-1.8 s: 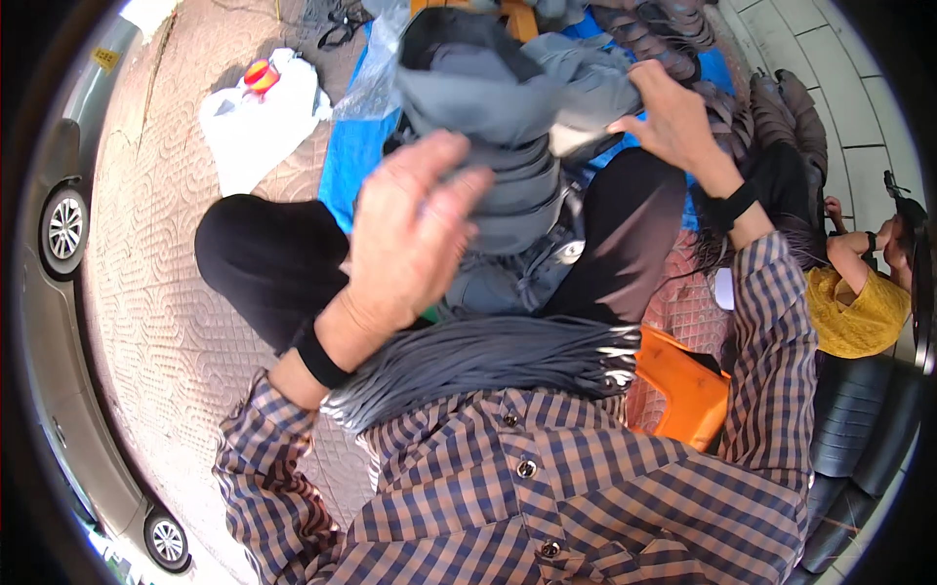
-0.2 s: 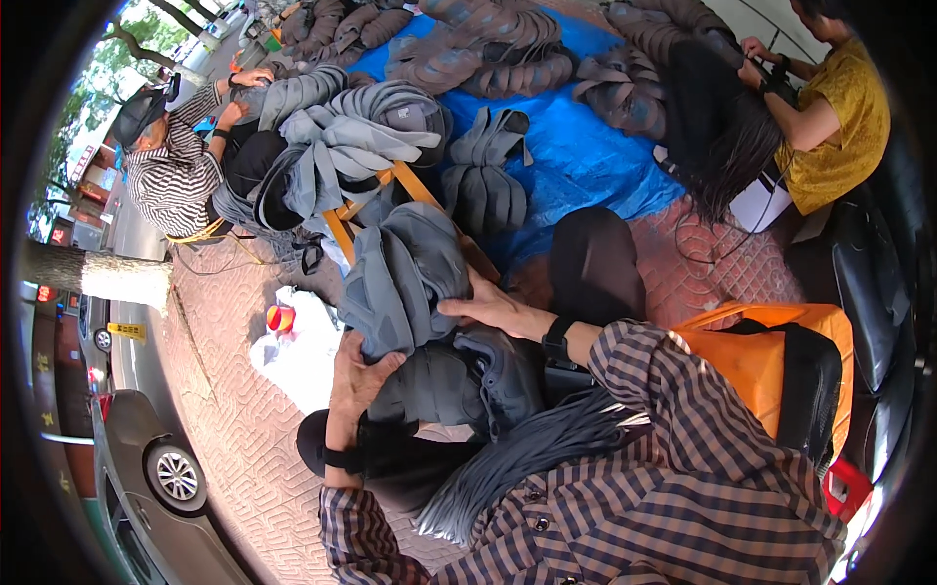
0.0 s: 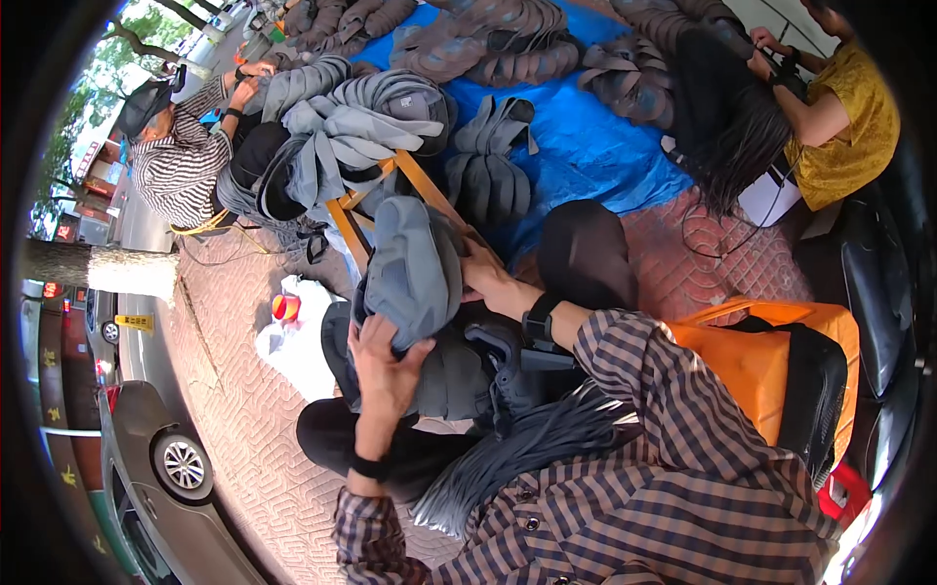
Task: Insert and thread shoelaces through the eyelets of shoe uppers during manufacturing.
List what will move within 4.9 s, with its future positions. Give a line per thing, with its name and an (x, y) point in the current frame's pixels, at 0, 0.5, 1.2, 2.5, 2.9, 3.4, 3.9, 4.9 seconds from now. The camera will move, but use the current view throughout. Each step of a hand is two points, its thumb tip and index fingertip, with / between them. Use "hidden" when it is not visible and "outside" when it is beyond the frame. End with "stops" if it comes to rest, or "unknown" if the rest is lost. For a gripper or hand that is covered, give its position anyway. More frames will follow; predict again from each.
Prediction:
grey shoelace: hidden hidden hidden (512, 403) (473, 364) (435, 271) (453, 348) (478, 327)
left hand: (426, 340)/(402, 322) (429, 328)/(404, 302) (411, 305)/(384, 301) (500, 415)/(496, 410) (441, 376)/(460, 381) (293, 427)/(290, 419) (282, 434)/(283, 424) (429, 307)/(421, 281)
right hand: (437, 253)/(447, 245) (446, 268)/(454, 214) (456, 283)/(452, 237) (538, 394)/(542, 381) (503, 348)/(506, 349) (631, 88)/(618, 84) (633, 125)/(625, 124) (426, 251)/(425, 243)

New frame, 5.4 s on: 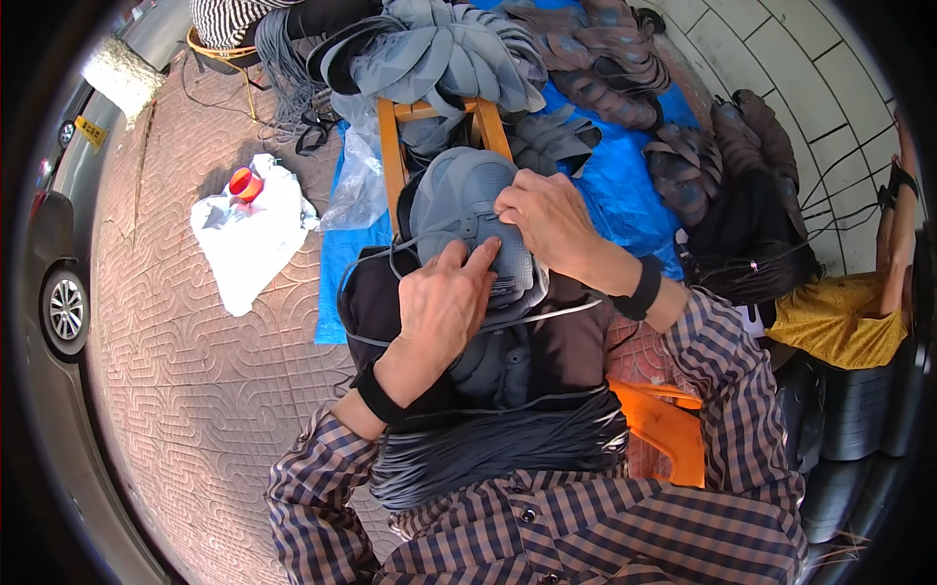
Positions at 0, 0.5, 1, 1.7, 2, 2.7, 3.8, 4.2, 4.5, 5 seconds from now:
stack of grey shoe uppers: (471, 227) (482, 243) (489, 235) (493, 234) (493, 234) (493, 234) (501, 226) (498, 215) (497, 236) (498, 234)
grey shoelace: (524, 320) (501, 328) (492, 327) (467, 322) (487, 202) (484, 213) (489, 215) (477, 220) (472, 220) (481, 211)
left hand: (485, 275)/(495, 242) (464, 234)/(462, 211) (474, 225)/(468, 211) (420, 203)/(424, 191) (177, 240)/(182, 233) (84, 373)/(87, 359) (411, 258)/(417, 256) (526, 265)/(528, 276) (442, 243)/(449, 239) (458, 217)/(458, 214)
right hand: (509, 214)/(508, 213) (488, 211)/(478, 196) (539, 297)/(536, 277) (530, 315)/(527, 305) (721, 190)/(701, 168) (769, 216)/(767, 207) (525, 215)/(533, 231) (516, 217)/(523, 215) (495, 210)/(489, 189) (489, 195)/(487, 154)

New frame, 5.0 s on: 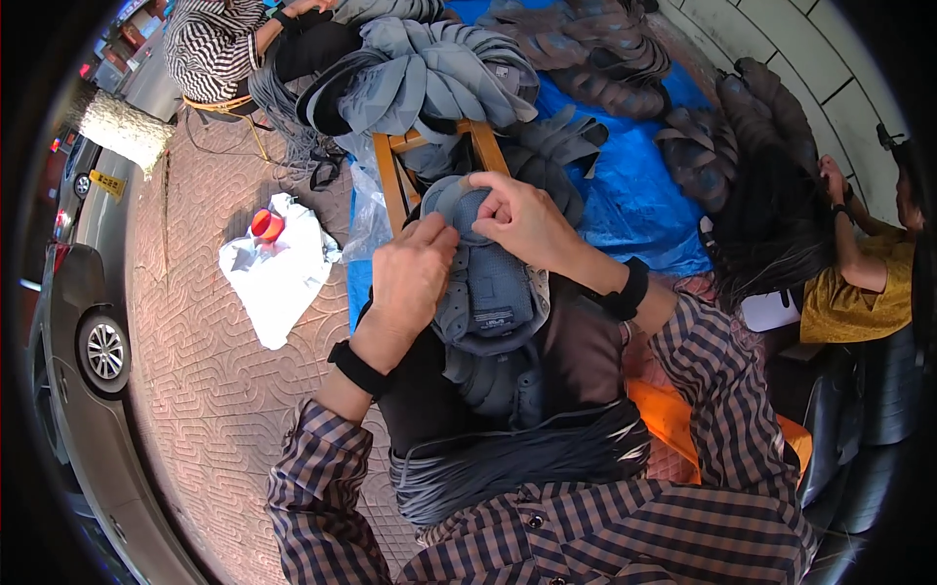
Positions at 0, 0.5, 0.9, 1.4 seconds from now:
left hand: (449, 252)/(448, 250) (457, 282)/(445, 238) (435, 277)/(430, 261) (437, 279)/(428, 253)
right hand: (477, 225)/(469, 184) (488, 291)/(478, 276) (495, 321)/(487, 296) (472, 347)/(486, 343)

